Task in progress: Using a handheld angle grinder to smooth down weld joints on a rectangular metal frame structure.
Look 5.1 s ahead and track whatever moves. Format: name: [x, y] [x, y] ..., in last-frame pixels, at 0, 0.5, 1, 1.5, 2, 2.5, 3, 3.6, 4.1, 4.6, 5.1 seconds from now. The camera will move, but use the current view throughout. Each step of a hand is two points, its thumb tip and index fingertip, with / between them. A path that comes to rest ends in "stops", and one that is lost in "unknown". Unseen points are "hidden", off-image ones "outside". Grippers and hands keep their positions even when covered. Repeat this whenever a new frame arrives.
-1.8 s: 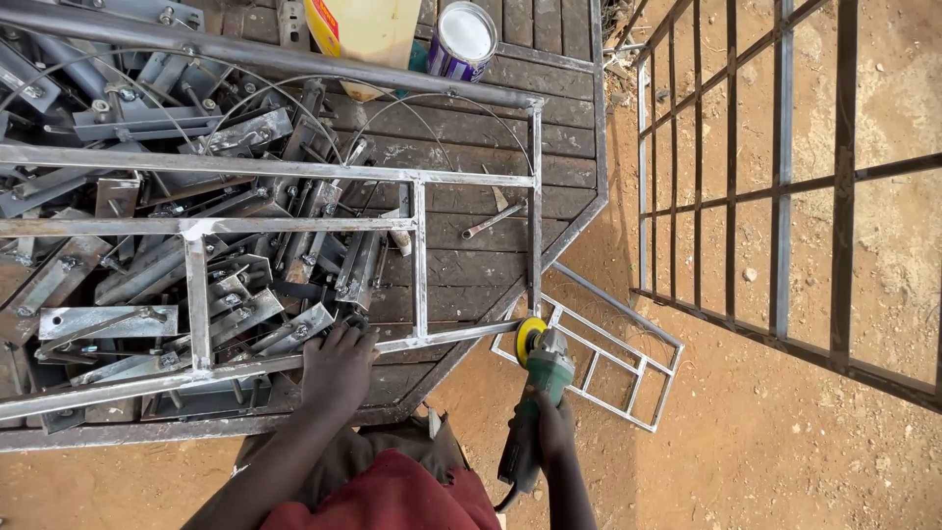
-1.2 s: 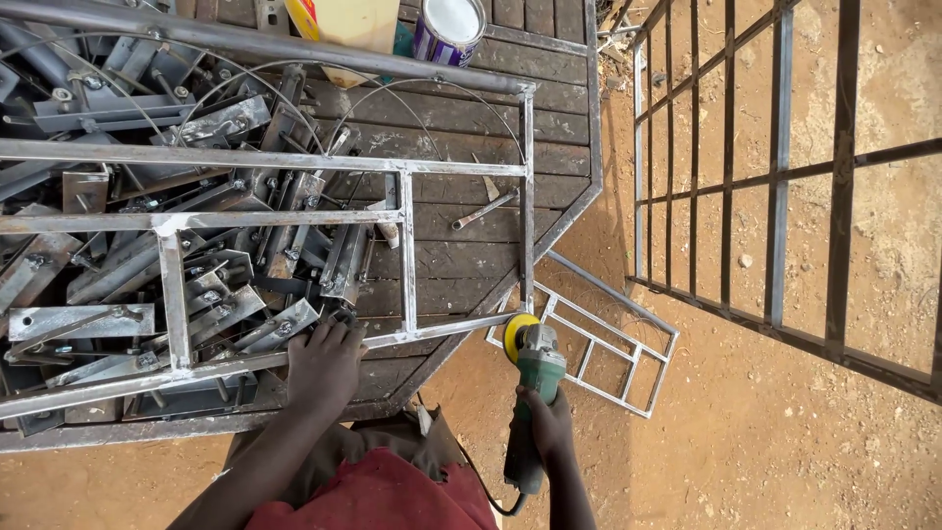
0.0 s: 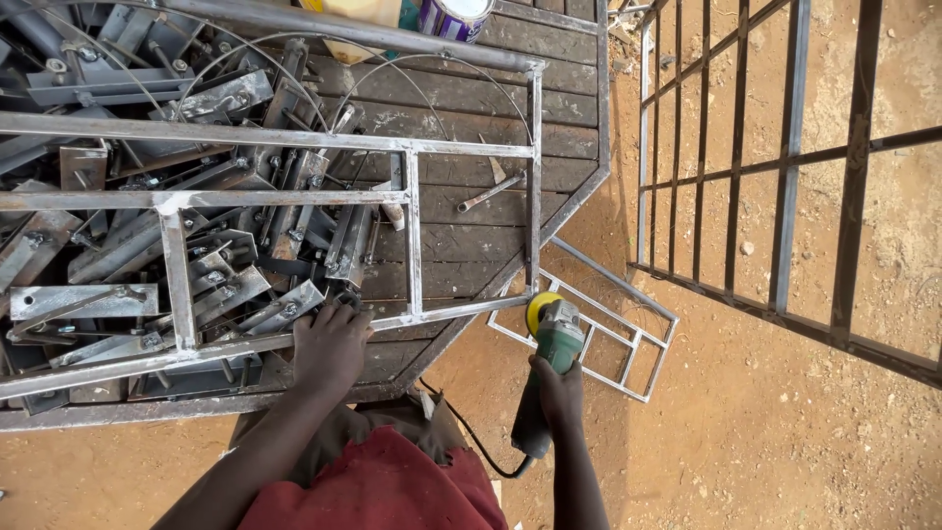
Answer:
green angle grinder with yellow disc: [551, 367] [556, 385] [546, 376] [542, 375] [547, 376] [552, 362] [492, 374] [466, 389] [180, 456] outside outside
left hand: [371, 330]/[368, 320] [364, 337]/[370, 313] [354, 339]/[369, 311] [356, 340]/[366, 313] [356, 338]/[367, 312] [364, 329]/[361, 318] [364, 337]/[358, 319] [64, 405]/[55, 382] outside outside outside
right hand: [523, 356]/[550, 363] [543, 380]/[545, 385] [536, 376]/[541, 372] [531, 378]/[535, 373] [535, 377]/[539, 372] [529, 353]/[553, 361] [475, 391]/[495, 386] [444, 407]/[470, 404] [144, 502]/[208, 467] outside/[33, 449] outside/[18, 481]

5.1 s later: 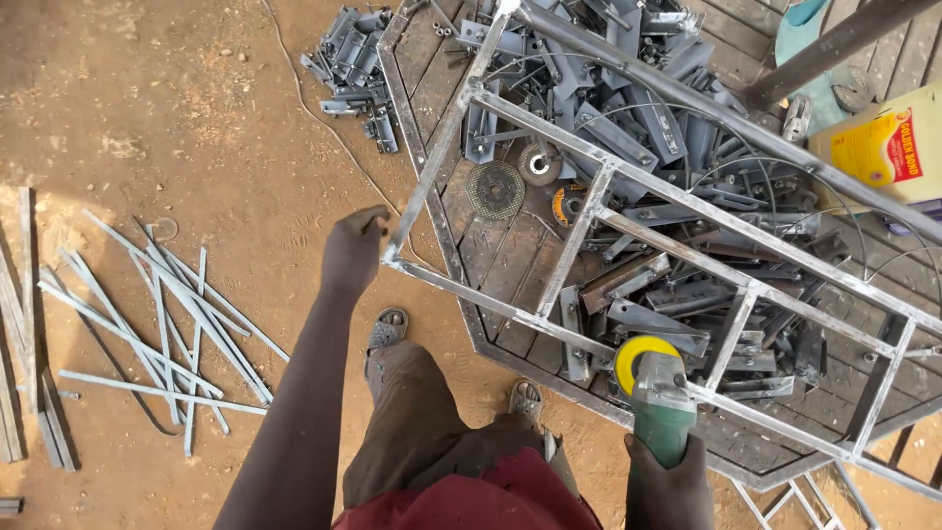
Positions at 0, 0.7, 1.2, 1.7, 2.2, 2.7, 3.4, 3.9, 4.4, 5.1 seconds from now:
green angle grinder with yellow disc: [661, 418] [508, 369] [548, 309] [551, 157] [494, 103] [482, 114] [490, 100] [491, 105] [488, 111] [492, 41]
left hand: [374, 224]/[395, 227] [347, 191]/[360, 210] [382, 201]/[388, 214] [422, 212]/[432, 215] [423, 217]/[430, 218] [421, 220]/[431, 220] [422, 218]/[413, 218] [420, 222]/[424, 227] [419, 208]/[423, 216] [420, 213]/[425, 223]
right hand: [631, 438]/[668, 445] [474, 391]/[515, 397] [525, 308]/[548, 318] [512, 161]/[558, 179] [461, 122]/[504, 125] [453, 128]/[488, 139] [455, 112]/[497, 121] [455, 121]/[498, 124] [455, 128]/[498, 130] [463, 50]/[499, 61]

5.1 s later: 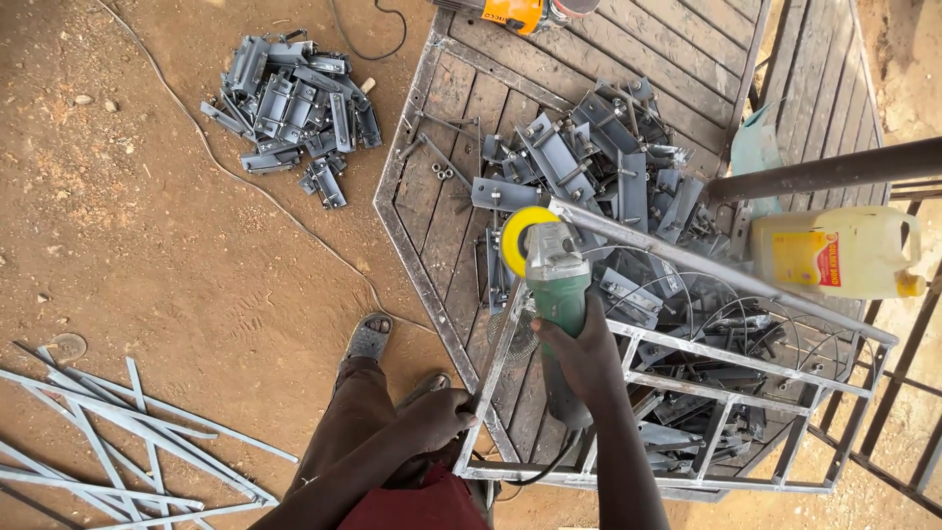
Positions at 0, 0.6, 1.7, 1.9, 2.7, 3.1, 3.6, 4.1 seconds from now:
green angle grinder with yellow disc: [559, 302] [556, 303] [566, 309] [567, 308] [596, 386] [543, 364] [569, 494] outside
welded rectangular metal frame with wire arches: [730, 397] [724, 395] [728, 396] [728, 396] [728, 394] [735, 397] [769, 428] [790, 468]
left hand: [476, 418]/[473, 412] [476, 418]/[467, 419] [471, 416]/[464, 413] [471, 414]/[464, 412] [462, 432]/[466, 424] [464, 431]/[463, 433] [467, 432]/[455, 432] [571, 228]/[578, 209]
right hand: [538, 322]/[564, 314] [538, 319]/[558, 304] [550, 315]/[559, 301] [549, 314]/[560, 304] [577, 390]/[592, 400] [518, 384]/[550, 383] [545, 510]/[557, 504] outside

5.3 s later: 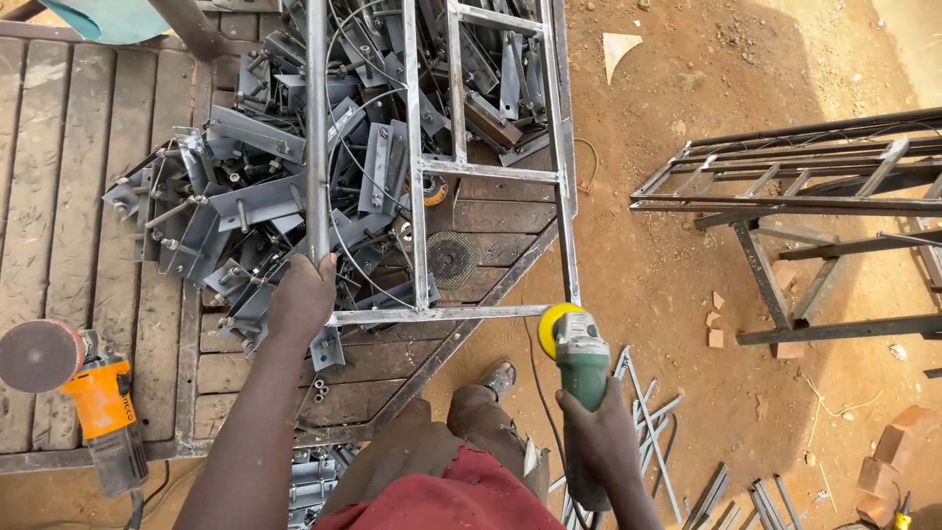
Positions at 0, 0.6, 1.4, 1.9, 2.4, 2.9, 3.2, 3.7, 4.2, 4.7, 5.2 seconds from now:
green angle grinder with yellow disc: [581, 383] [535, 384] [542, 385] [667, 413] [766, 350] [852, 217] [794, 106] outside outside outside outside
left hand: [329, 253]/[315, 277] [328, 252]/[312, 274] [332, 252]/[318, 271] [328, 257]/[302, 264] [636, 273]/[633, 275] [719, 227]/[709, 232] [738, 148]/[727, 162] outside/[702, 17] outside outside outside
right hand: [560, 393]/[589, 398] [513, 401]/[540, 396] [527, 411]/[553, 395] [648, 408]/[652, 419] [751, 362]/[755, 371] [851, 224]/[829, 235] [793, 121]/[770, 142] outside outside outside outside

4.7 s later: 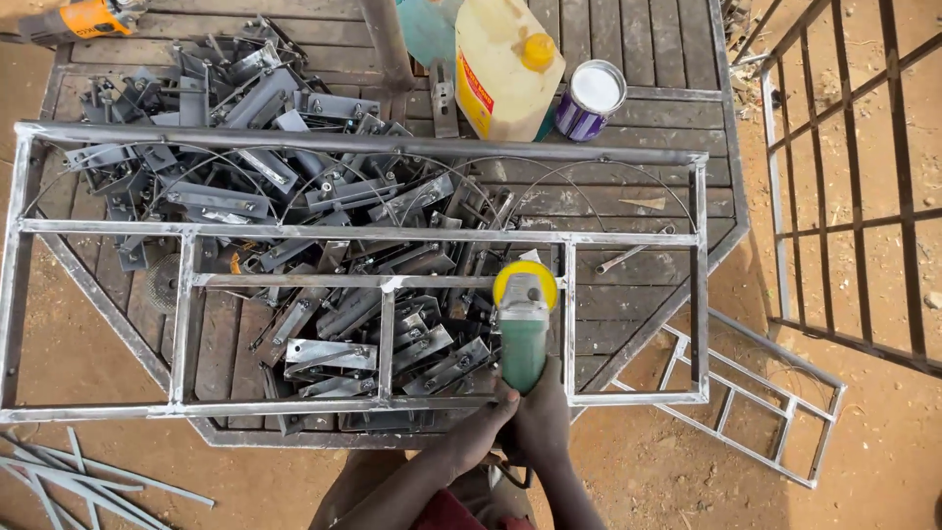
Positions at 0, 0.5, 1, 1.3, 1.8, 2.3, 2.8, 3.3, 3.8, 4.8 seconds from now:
green angle grinder with yellow disc: [524, 344] [582, 360] [513, 348] [535, 342] [355, 338] [391, 334] [398, 336] [397, 333] [334, 333] [249, 336]
welded rectangular metal frame with wire arches: [389, 283] [389, 283] [389, 283] [389, 283] [361, 277] [384, 277] [384, 280] [386, 281] [361, 277] [387, 282]
left hand: [514, 388]/[523, 387] [467, 372]/[463, 373] [317, 366]/[281, 356] [196, 384]/[148, 362] [197, 349]/[195, 363] [199, 350]/[195, 365] [199, 351]/[193, 365] [197, 352]/[192, 366] [180, 366]/[182, 381] [183, 391]/[176, 409]
right hand: [494, 381]/[529, 378] [554, 378]/[576, 375] [489, 381]/[515, 368] [505, 363]/[532, 361] [328, 379]/[367, 364] [363, 371]/[396, 366] [372, 372]/[401, 366] [368, 366]/[399, 364] [302, 365]/[345, 370] [222, 376]/[266, 365]

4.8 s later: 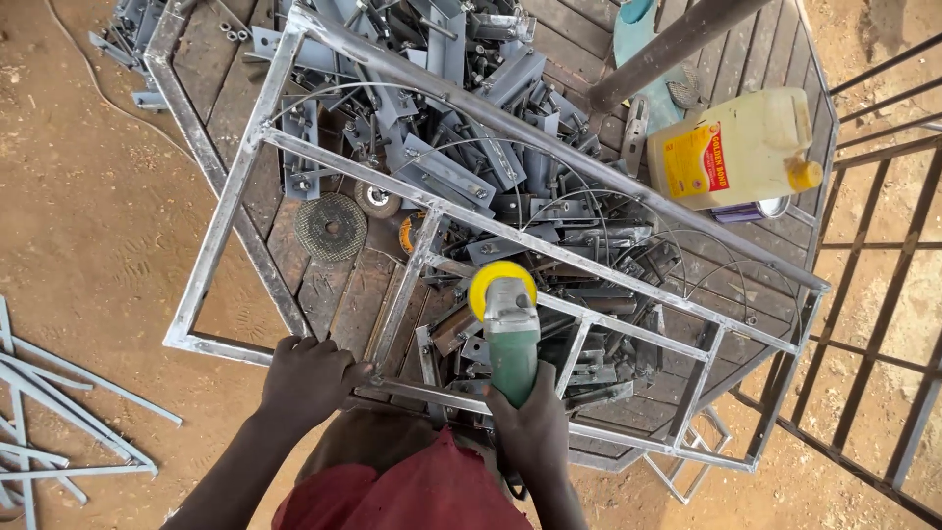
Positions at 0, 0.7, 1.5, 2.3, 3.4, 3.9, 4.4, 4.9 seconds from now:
green angle grinder with yellow disc: [511, 353] [470, 352] [499, 368] [605, 405] [713, 412] [532, 343] [483, 265] [482, 297]
welded rectangular metal frame with wire arches: [587, 317] [584, 315] [587, 318] [587, 317] [602, 319] [587, 327] [546, 331] [542, 350]
left hand: [366, 365]/[341, 376] [360, 377]/[340, 377] [360, 376]/[341, 373] [358, 377]/[341, 368] [350, 372]/[335, 361] [340, 379]/[321, 349] [282, 377]/[267, 351] [199, 373]/[134, 354]
right hand: [486, 388]/[523, 385] [452, 391]/[485, 366] [475, 403]/[505, 405] [580, 415]/[596, 419] [691, 415]/[700, 423] [515, 382]/[546, 364] [464, 309]/[504, 275] [467, 343]/[507, 299]

